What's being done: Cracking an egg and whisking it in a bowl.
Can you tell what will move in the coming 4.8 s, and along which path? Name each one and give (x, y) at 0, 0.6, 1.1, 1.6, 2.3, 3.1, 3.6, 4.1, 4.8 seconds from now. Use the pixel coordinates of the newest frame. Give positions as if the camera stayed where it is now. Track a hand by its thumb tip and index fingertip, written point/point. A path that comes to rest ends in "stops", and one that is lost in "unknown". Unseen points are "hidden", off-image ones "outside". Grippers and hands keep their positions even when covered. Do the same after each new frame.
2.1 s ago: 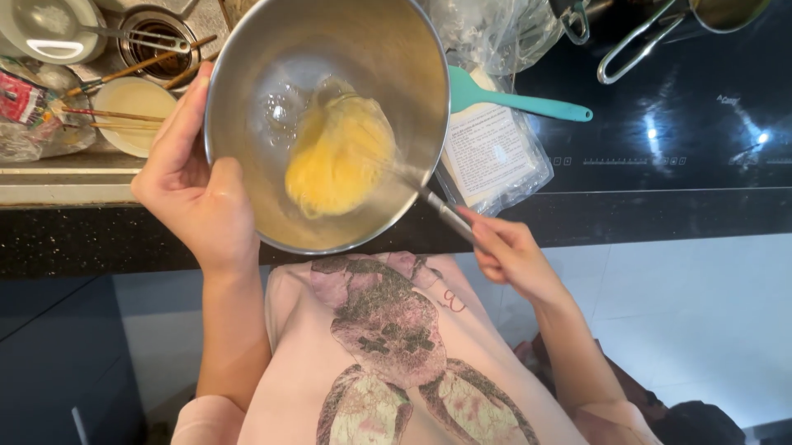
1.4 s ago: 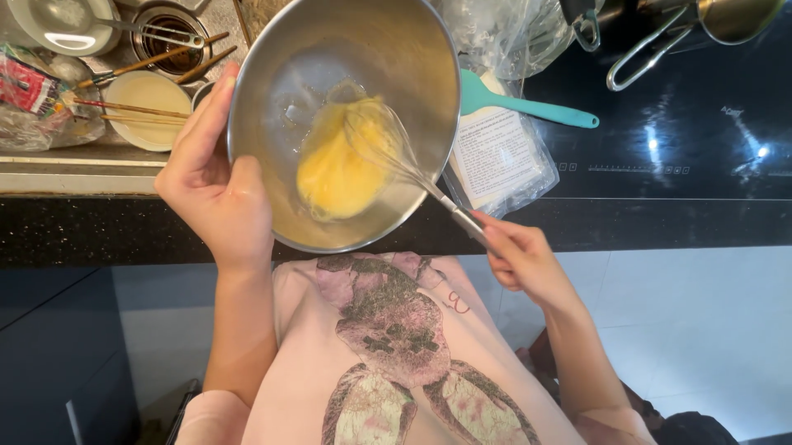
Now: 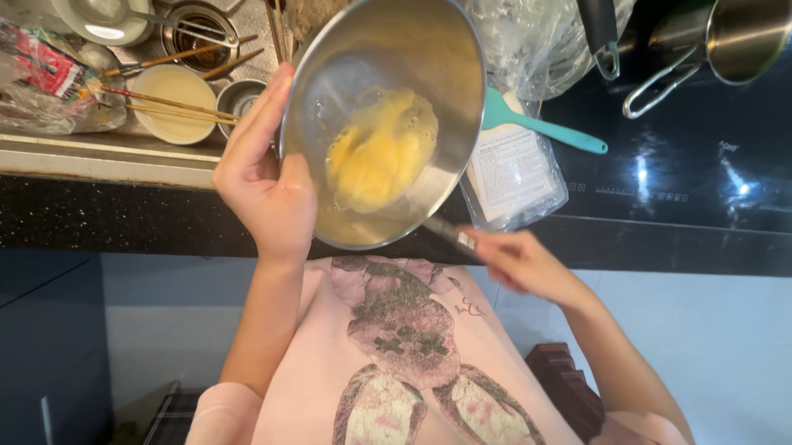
metal wire whisk: (427, 222) (448, 181) (445, 184) (428, 221) (423, 223) (452, 178) (460, 156) (438, 194) (460, 177)
left hand: (290, 156)/(289, 88) (292, 153)/(292, 88) (293, 155)/(293, 86) (294, 153)/(295, 84) (292, 152)/(291, 86) (279, 143)/(258, 66) (283, 146)/(258, 70) (284, 148)/(263, 72) (281, 144)/(265, 72)
right hand: (488, 245)/(470, 229) (496, 231)/(479, 217) (489, 237)/(471, 221) (488, 241)/(467, 228) (494, 239)/(473, 226) (516, 238)/(505, 206) (514, 206)/(509, 174) (511, 203)/(499, 188) (534, 208)/(518, 188)

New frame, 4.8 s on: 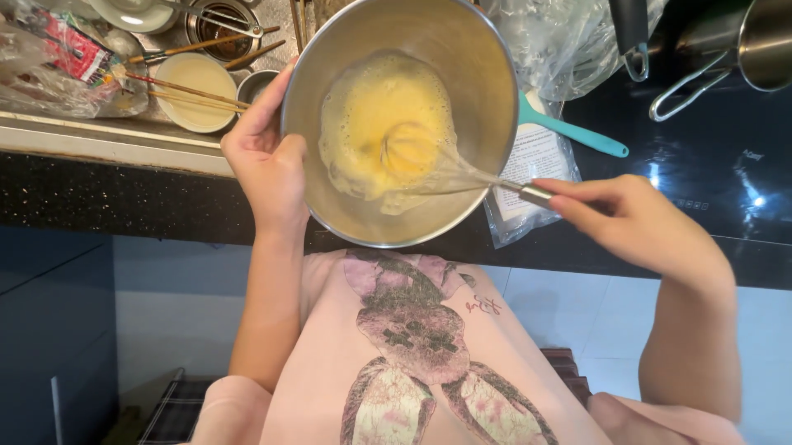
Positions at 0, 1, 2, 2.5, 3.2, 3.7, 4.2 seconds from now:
metal wire whisk: (476, 177) (426, 215) (448, 204) (452, 163) (449, 174) (442, 205) (413, 189)
left hand: (302, 139)/(290, 67) (297, 138)/(296, 65) (301, 139)/(304, 70) (297, 141)/(299, 72) (300, 143)/(302, 74) (300, 142)/(304, 74) (288, 134)/(275, 58)
right hand: (551, 210)/(534, 190) (506, 238)/(486, 228) (506, 230)/(487, 213) (502, 227)/(485, 224) (502, 233)/(487, 237) (497, 240)/(477, 224) (482, 224)/(469, 200)

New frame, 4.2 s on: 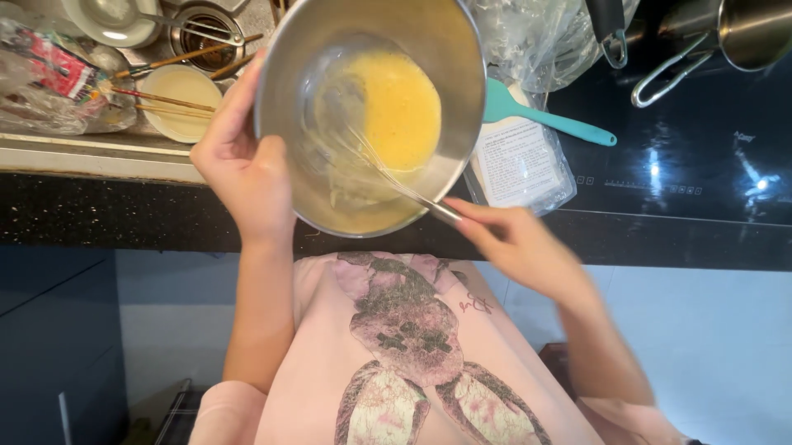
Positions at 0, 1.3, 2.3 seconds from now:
stainless steel mixing bowl: (370, 111) (381, 128) (375, 118)
metal wire whisk: (402, 188) (454, 185) (431, 217)
left hand: (273, 137)/(255, 61) (281, 149)/(265, 76) (278, 150)/(274, 76)
right hand: (471, 220)/(458, 196) (527, 195)/(511, 186) (499, 234)/(477, 225)

